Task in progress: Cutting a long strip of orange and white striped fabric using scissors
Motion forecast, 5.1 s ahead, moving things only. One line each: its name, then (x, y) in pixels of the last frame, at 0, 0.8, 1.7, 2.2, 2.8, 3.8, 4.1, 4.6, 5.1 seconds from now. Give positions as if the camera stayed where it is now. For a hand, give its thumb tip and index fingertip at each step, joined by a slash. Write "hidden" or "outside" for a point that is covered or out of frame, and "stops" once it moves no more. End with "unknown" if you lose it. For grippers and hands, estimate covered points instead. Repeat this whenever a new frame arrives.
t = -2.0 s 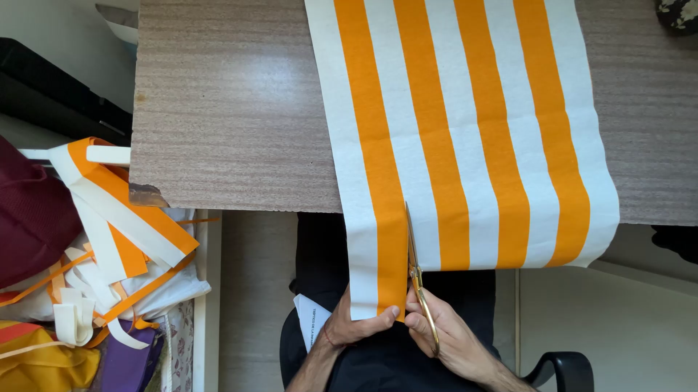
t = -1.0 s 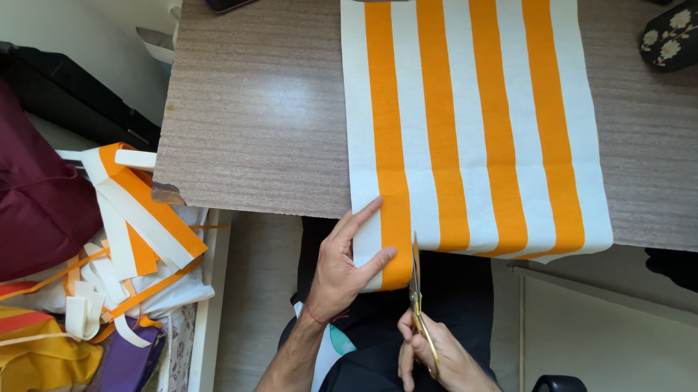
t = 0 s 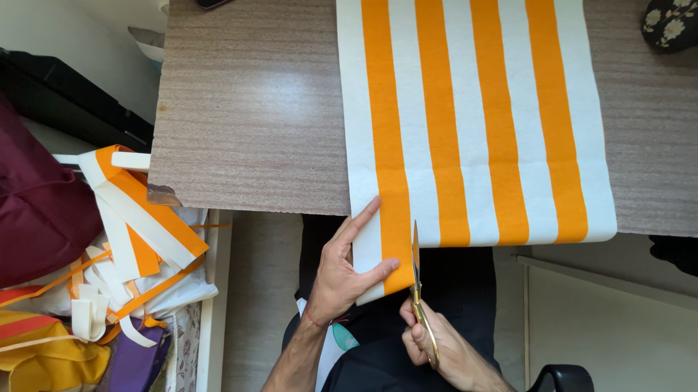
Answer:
gold-handled scissors: (417, 292) (420, 290) (417, 287) (428, 285) stops
orange and white striped fabric sheet: (473, 131) (478, 139) (474, 135) (497, 140) (495, 142) (505, 155) stops
left hand: (397, 261)/(377, 199) (403, 264)/(379, 202) (400, 265)/(376, 203) (412, 282)/(390, 219) (411, 283)/(390, 220) (410, 296)/(392, 233) stops
right hand: (416, 328)/(414, 330) (410, 323)/(407, 327) (405, 323)/(404, 324) (421, 318)/(395, 313) (414, 319)/(397, 312) (422, 314)/(395, 302) (422, 313)/(398, 307) (413, 310)/(393, 302) (408, 309)/(396, 308)

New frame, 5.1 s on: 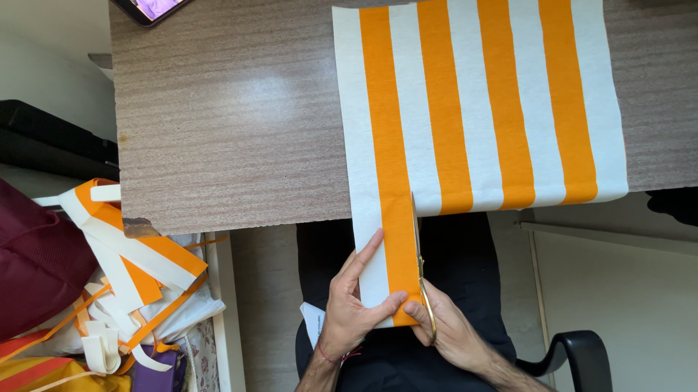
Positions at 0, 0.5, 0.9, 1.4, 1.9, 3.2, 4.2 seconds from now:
gold-handled scissors: (421, 270) (430, 261) (430, 257) (427, 267) (421, 272) stops
orange and white striped fabric sheet: (482, 136) (493, 143) (491, 142) (485, 145) (474, 149) (470, 150) (479, 163)
left hand: (406, 293)/(380, 232) (416, 305)/(391, 243) (389, 251)/(370, 193) (398, 242)/(365, 180) (394, 256)/(361, 193) (391, 259)/(356, 195) (397, 274)/(364, 208)
right hand: (406, 303)/(397, 301) (426, 293)/(394, 267) (434, 294)/(399, 278) (427, 303)/(394, 287) (419, 309)/(396, 297) (406, 309)/(397, 309) (414, 307)/(393, 293)

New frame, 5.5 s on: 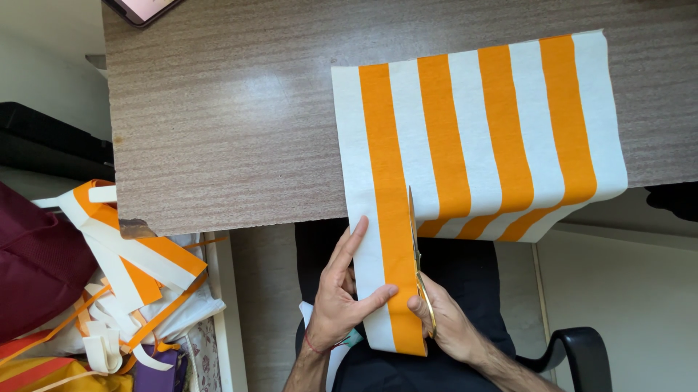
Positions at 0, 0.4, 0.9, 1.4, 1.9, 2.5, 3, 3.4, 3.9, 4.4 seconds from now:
gold-handled scissors: (418, 261) (417, 261) (422, 257) (422, 254) (421, 255) (428, 248) (427, 246) (426, 245) (424, 242) (429, 232)
orange and white striped fabric sheet: (483, 170) (483, 172) (490, 177) (492, 181) (491, 181) (499, 189) (498, 189) (497, 189) (496, 189) (501, 196)
left hand: (396, 286)/(365, 221) (395, 288)/(363, 222) (396, 295)/(370, 228) (400, 302)/(372, 234) (398, 303)/(370, 236) (402, 316)/(379, 247) (402, 317)/(378, 248) (403, 318)/(379, 249) (402, 318)/(377, 249) (404, 327)/(382, 259)
right hand: (412, 299)/(388, 283) (406, 298)/(385, 280) (414, 293)/(387, 268) (415, 290)/(387, 265) (409, 290)/(387, 268) (424, 286)/(394, 262) (418, 282)/(392, 263) (415, 281)/(392, 259) (408, 278)/(389, 259) (427, 268)/(394, 249)

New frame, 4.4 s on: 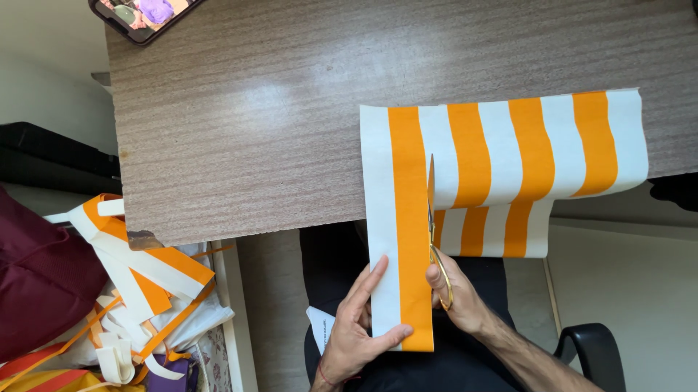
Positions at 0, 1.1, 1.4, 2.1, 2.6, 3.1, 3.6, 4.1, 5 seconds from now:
gold-handled scissors: (432, 232) (429, 230) (434, 225) (430, 218) (431, 210) (403, 199) (405, 80) (382, 60) (388, 76)
orange and white striped fabric sheet: (502, 194) (499, 194) (504, 197) (499, 195) (499, 193) (469, 181) (461, 92) (456, 93) (456, 88)
left hand: (410, 328)/(386, 261) (410, 328)/(384, 262) (412, 333)/(389, 267) (410, 332)/(384, 267) (403, 320)/(384, 258) (347, 158)/(303, 112) (357, 7)/outside (348, 15)/outside (356, 22)/outside
right hand: (431, 269)/(398, 251) (414, 267)/(398, 256) (428, 263)/(400, 249) (417, 255)/(397, 244) (419, 249)/(396, 235) (408, 231)/(397, 244) (409, 99)/(410, 137) (391, 71)/(378, 114) (382, 109)/(380, 131)

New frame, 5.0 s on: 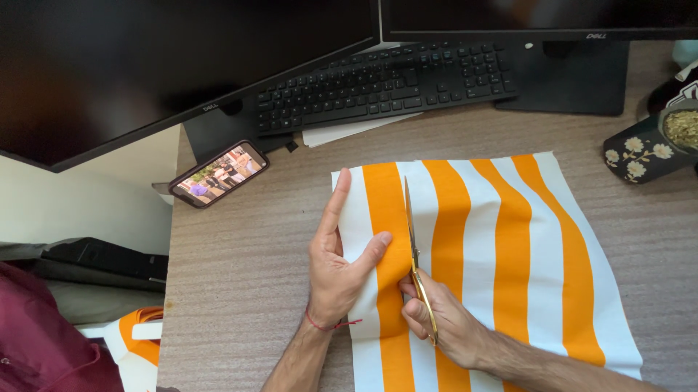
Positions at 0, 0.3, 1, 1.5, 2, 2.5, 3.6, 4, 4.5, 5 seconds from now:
gold-handled scissors: (414, 259) (414, 259) (416, 258) (424, 252) (424, 249) (424, 248) (439, 221) (438, 234) (402, 273) (406, 274)
long orange and white fabric strip: hidden hidden hidden hidden hidden hidden (346, 352) outside (82, 351) (135, 348)
left hand: (386, 234)/(344, 174) (386, 235)/(343, 176) (390, 236)/(347, 178) (400, 247)/(359, 185) (402, 247)/(361, 185) (402, 248)/(362, 185) (336, 363)/(306, 316) outside (32, 348)/(24, 313) (90, 358)/(84, 355)
right hand: (409, 303)/(405, 303) (406, 304)/(401, 303) (405, 303)/(411, 304) (422, 300)/(406, 293) (414, 295)/(406, 290) (414, 292)/(409, 290) (436, 261)/(433, 263) (442, 266)/(437, 258) (398, 296)/(412, 285) (401, 291)/(414, 278)

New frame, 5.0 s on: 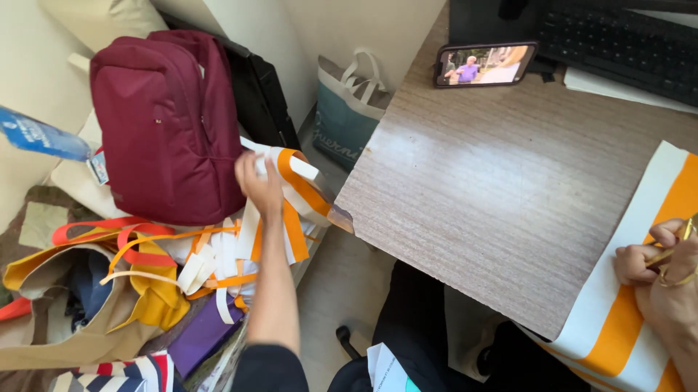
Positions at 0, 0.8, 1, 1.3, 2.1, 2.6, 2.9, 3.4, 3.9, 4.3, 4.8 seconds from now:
gold-handled scissors: (686, 236) (696, 232) outside (690, 210) (629, 166) (645, 177) (686, 197) outside outside outside outside
orange and white striped fabric sheet: (646, 294) (646, 294) (646, 294) (646, 294) (646, 294) (639, 305) (625, 296) (634, 309) (637, 342) (630, 347) (623, 350)
long orange and white fabric strip: (292, 174) (281, 176) (275, 186) (273, 192) (276, 209) stops
left hand: (265, 159)/(261, 154) (254, 170)/(248, 166) (260, 171)/(245, 164) (262, 189)/(244, 186) (537, 356)/(505, 300) outside (515, 390)/outside outside outside outside outside
right hand: outside/(664, 248) outside/(665, 246) (697, 246)/(659, 248) (680, 236)/(642, 241) (610, 185)/(586, 196) (620, 202)/(602, 208) (660, 224)/(617, 213) outside outside outside outside

